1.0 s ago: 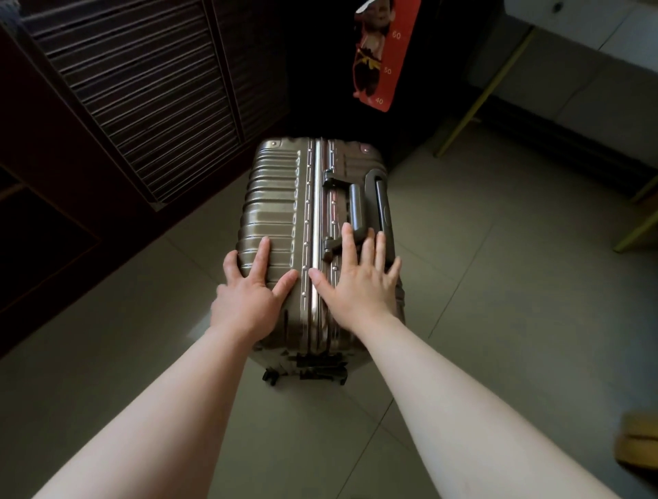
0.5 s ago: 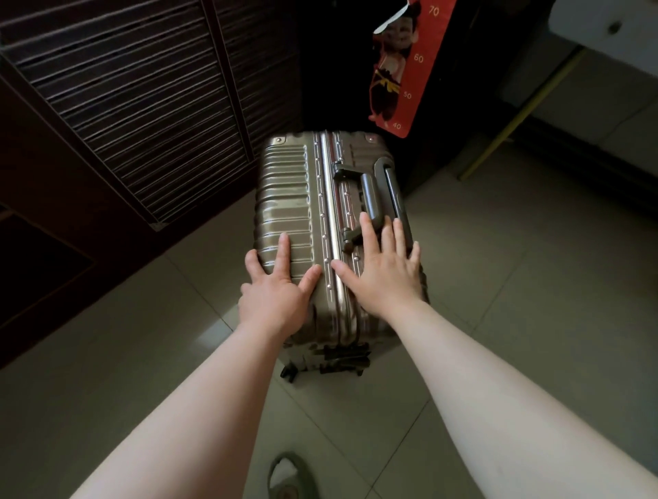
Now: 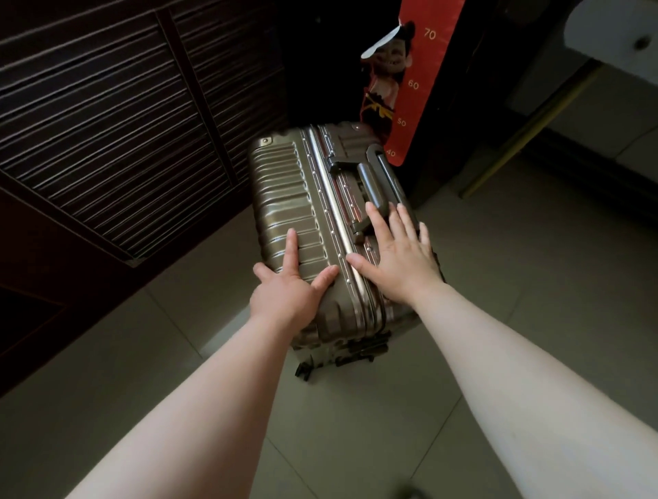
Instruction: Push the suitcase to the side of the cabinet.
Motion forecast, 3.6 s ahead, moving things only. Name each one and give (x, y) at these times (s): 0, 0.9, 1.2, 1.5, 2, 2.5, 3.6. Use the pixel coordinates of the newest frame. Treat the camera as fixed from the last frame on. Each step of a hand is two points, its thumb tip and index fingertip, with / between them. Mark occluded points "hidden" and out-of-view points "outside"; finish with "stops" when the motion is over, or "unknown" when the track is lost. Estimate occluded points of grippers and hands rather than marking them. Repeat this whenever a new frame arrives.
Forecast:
metallic ribbed suitcase: (331, 237) (355, 147) (341, 125) (332, 100) (323, 86) (328, 85) (330, 80)
left hand: (335, 262)/(288, 225) (365, 172)/(318, 154) (355, 144)/(309, 130) (348, 117)/(302, 105) (333, 100)/(292, 88) (342, 93)/(299, 84) (345, 115)/(302, 101)
right hand: (349, 249)/(371, 199) (373, 162)/(377, 117) (361, 133)/(363, 93) (365, 112)/(378, 99) (362, 89)/(362, 83) (367, 87)/(365, 71) (380, 99)/(367, 79)

